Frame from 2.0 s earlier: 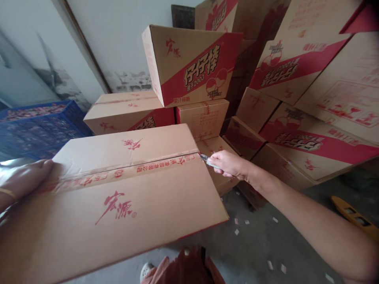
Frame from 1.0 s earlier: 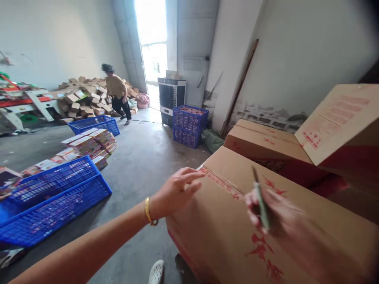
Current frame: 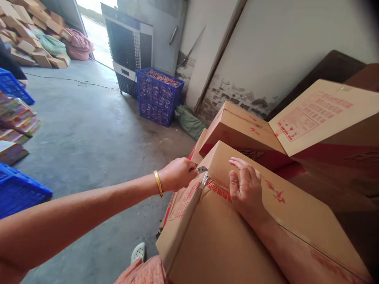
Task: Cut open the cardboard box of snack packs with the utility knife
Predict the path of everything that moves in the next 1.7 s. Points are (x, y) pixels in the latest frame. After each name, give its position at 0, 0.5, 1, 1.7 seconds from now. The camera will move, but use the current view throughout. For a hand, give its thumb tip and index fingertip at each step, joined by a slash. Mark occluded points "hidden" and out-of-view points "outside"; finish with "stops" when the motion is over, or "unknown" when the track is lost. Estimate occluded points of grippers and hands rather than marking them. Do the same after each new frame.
utility knife: (199, 170) (200, 188) (213, 180) (239, 188)
left hand: (197, 173)/(191, 182) (199, 190)/(190, 195) (214, 169)/(213, 190) (213, 229)/(206, 201)
right hand: (232, 172)/(229, 162) (234, 170)/(230, 161) (244, 182)/(223, 175) (245, 194)/(245, 204)

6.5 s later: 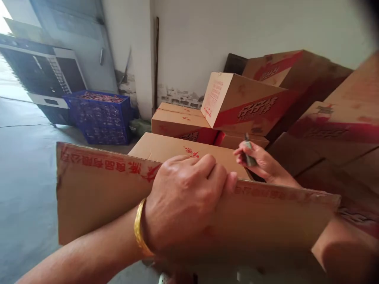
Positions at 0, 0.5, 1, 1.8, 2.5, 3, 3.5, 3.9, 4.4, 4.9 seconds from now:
utility knife: (249, 152) (290, 217) outside outside (234, 275) (231, 191) (242, 186) (251, 172) (263, 169) (262, 169)
cardboard box of snack packs: (192, 197) (196, 251) (198, 280) (196, 222) (185, 208) stops
left hand: (229, 175)/(209, 186) outside unknown

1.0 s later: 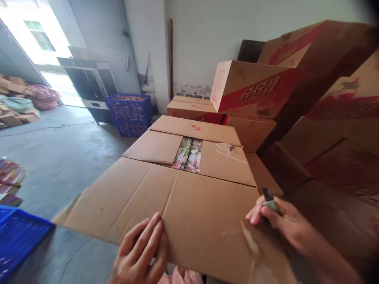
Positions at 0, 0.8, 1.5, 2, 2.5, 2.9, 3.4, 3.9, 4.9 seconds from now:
utility knife: (270, 204) (211, 182) (207, 180) (220, 149) (229, 146) (241, 139) (249, 134) (251, 137) (245, 128)
cardboard box of snack packs: (187, 181) (194, 168) (186, 160) stops
left hand: (161, 247)/(173, 239) (182, 219)/(183, 202) (192, 138)/(197, 128) (191, 131)/(198, 128) (190, 130)/(198, 128) (191, 131)/(198, 128) (193, 134)/(200, 132) (240, 143)/(236, 134) (239, 140)/(234, 134)
right hand: (261, 207)/(256, 223) (214, 180)/(210, 176) (212, 180)/(204, 171) (228, 149)/(220, 142) (233, 146)/(228, 139) (239, 138)/(237, 143) (242, 132)/(241, 131) (244, 135)/(243, 132) (241, 134)/(239, 133)

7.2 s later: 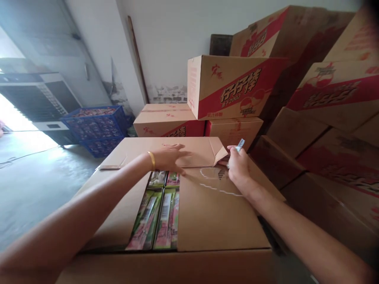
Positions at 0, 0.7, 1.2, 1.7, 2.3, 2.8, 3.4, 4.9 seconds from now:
utility knife: (237, 150) (196, 175) (196, 166) (196, 160) (199, 157) (198, 161) (209, 157) (189, 205)
left hand: (181, 171)/(191, 152) (179, 163)/(187, 158) (177, 160)/(188, 157) (180, 163)/(186, 158) (178, 161)/(180, 160) (178, 159)/(180, 159) (179, 167)/(186, 162) (203, 165)/(210, 162)
right hand: (232, 150)/(227, 146) (198, 171)/(192, 172) (192, 188)/(182, 180) (192, 163)/(200, 159) (193, 161)/(202, 158) (199, 160)/(203, 159) (200, 160)/(215, 157) (193, 199)/(196, 196)

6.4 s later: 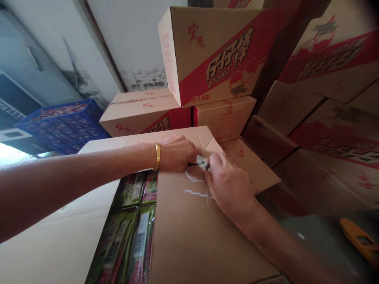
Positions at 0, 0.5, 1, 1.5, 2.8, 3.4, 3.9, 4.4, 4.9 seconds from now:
utility knife: (204, 163) (193, 191) (169, 190) (82, 182) (100, 178) (90, 212) (22, 259) outside outside
cardboard box of snack packs: (145, 209) (155, 211) (155, 211) (159, 223) (157, 252) outside outside (115, 244) (123, 233)
left hand: (188, 163)/(196, 160) (181, 164)/(194, 152) (69, 206)/(63, 175) (60, 196)/(54, 196) (59, 190)/(72, 181) outside outside (26, 241)/(69, 230) (55, 249)/(90, 227)
right hand: (208, 171)/(209, 165) (198, 187)/(192, 181) (153, 198)/(159, 181) (80, 196)/(89, 184) (92, 183)/(110, 176) (79, 215)/(97, 204) (2, 247)/(42, 248) outside/(39, 250) outside/(66, 266)

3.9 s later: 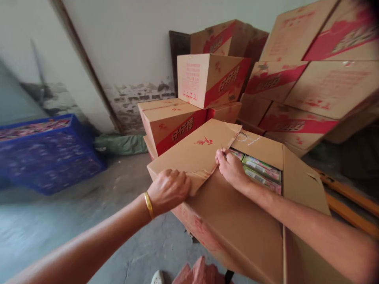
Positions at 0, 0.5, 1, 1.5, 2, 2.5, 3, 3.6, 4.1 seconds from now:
utility knife: (224, 153) (234, 146) (252, 148) (256, 159) (254, 153) (235, 147) (244, 143) (235, 139) (236, 137)
cardboard box of snack packs: (237, 185) (219, 178) (213, 179) (215, 171) (207, 167) (208, 168) (219, 184) (213, 176) (214, 168)
left hand: (185, 181)/(182, 186) (215, 152)/(216, 156) (221, 159)/(218, 158) (223, 157)/(217, 158) (217, 127)/(208, 131) (210, 119)/(205, 128) (230, 131)/(218, 132) (217, 112)/(209, 118) (213, 110)/(205, 116)
right hand: (219, 146)/(218, 157) (230, 138)/(225, 152) (251, 139)/(241, 152) (253, 154)/(249, 159) (251, 149)/(240, 155) (235, 144)/(232, 150) (239, 140)/(237, 144) (231, 138)/(232, 138) (230, 136)/(233, 136)

